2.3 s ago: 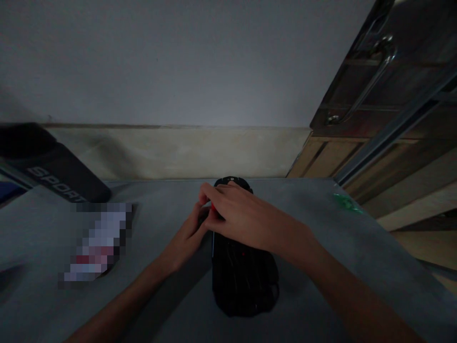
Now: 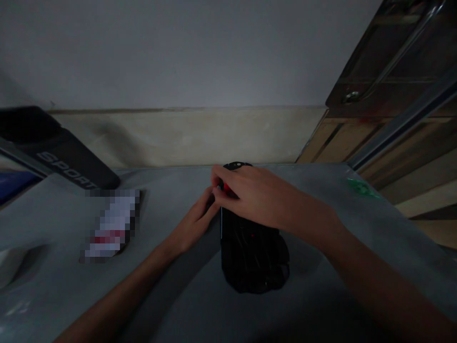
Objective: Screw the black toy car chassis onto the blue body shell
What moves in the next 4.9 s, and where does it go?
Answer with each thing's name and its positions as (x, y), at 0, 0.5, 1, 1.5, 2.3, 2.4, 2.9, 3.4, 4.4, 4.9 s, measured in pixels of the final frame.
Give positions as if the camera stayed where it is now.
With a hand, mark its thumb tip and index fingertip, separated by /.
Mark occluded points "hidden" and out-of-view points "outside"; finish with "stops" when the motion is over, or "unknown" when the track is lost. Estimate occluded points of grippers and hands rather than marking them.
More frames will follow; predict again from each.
right hand: (216, 190)/(216, 190) (217, 187)/(214, 188) (216, 190)/(212, 187) (217, 188)/(214, 186) (217, 186)/(215, 186) (217, 188)/(210, 184) (223, 184)/(218, 182) (217, 189)/(209, 184) (225, 192)/(216, 191) (230, 189)/(228, 198)

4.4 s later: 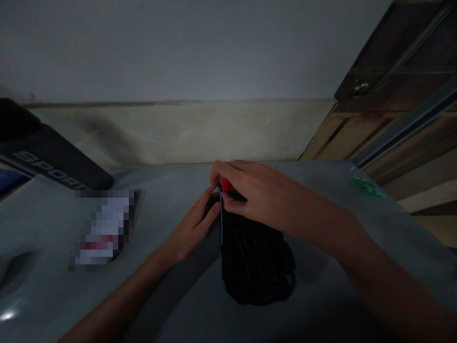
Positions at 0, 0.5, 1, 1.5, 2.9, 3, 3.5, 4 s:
right hand: (225, 195)/(215, 194) (231, 192)/(229, 203) (206, 189)/(209, 195) (218, 186)/(213, 184) (218, 190)/(212, 195) (217, 191)/(211, 196) (218, 193)/(211, 203) (214, 194)/(213, 205)

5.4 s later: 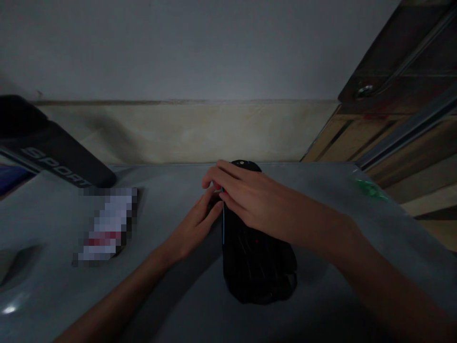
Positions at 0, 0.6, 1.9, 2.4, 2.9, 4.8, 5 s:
red-handled screwdriver: (219, 189) (269, 179) (282, 206) stops
right hand: (223, 193)/(205, 200) (261, 165)/(252, 169) (283, 190)/(276, 191) (287, 187)/(278, 187) (283, 184)/(275, 185) unknown

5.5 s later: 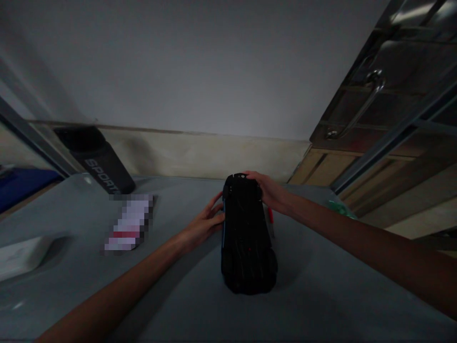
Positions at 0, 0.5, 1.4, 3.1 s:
black toy car chassis: (247, 232) (247, 233) (273, 227) hidden
blue toy car body shell: (224, 230) (223, 232) (243, 235) (244, 236)
right hand: (244, 177)/(238, 176) (218, 239)/(203, 208) (268, 216)/(281, 212) unknown

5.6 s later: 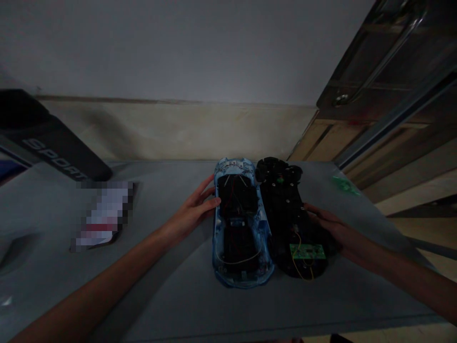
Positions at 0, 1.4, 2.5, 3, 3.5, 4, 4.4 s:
black toy car chassis: (293, 217) hidden (388, 216) (245, 224) (243, 219) (240, 217) (235, 221)
blue toy car body shell: (239, 222) (239, 222) (241, 217) (223, 232) (218, 224) (215, 218) (209, 218)

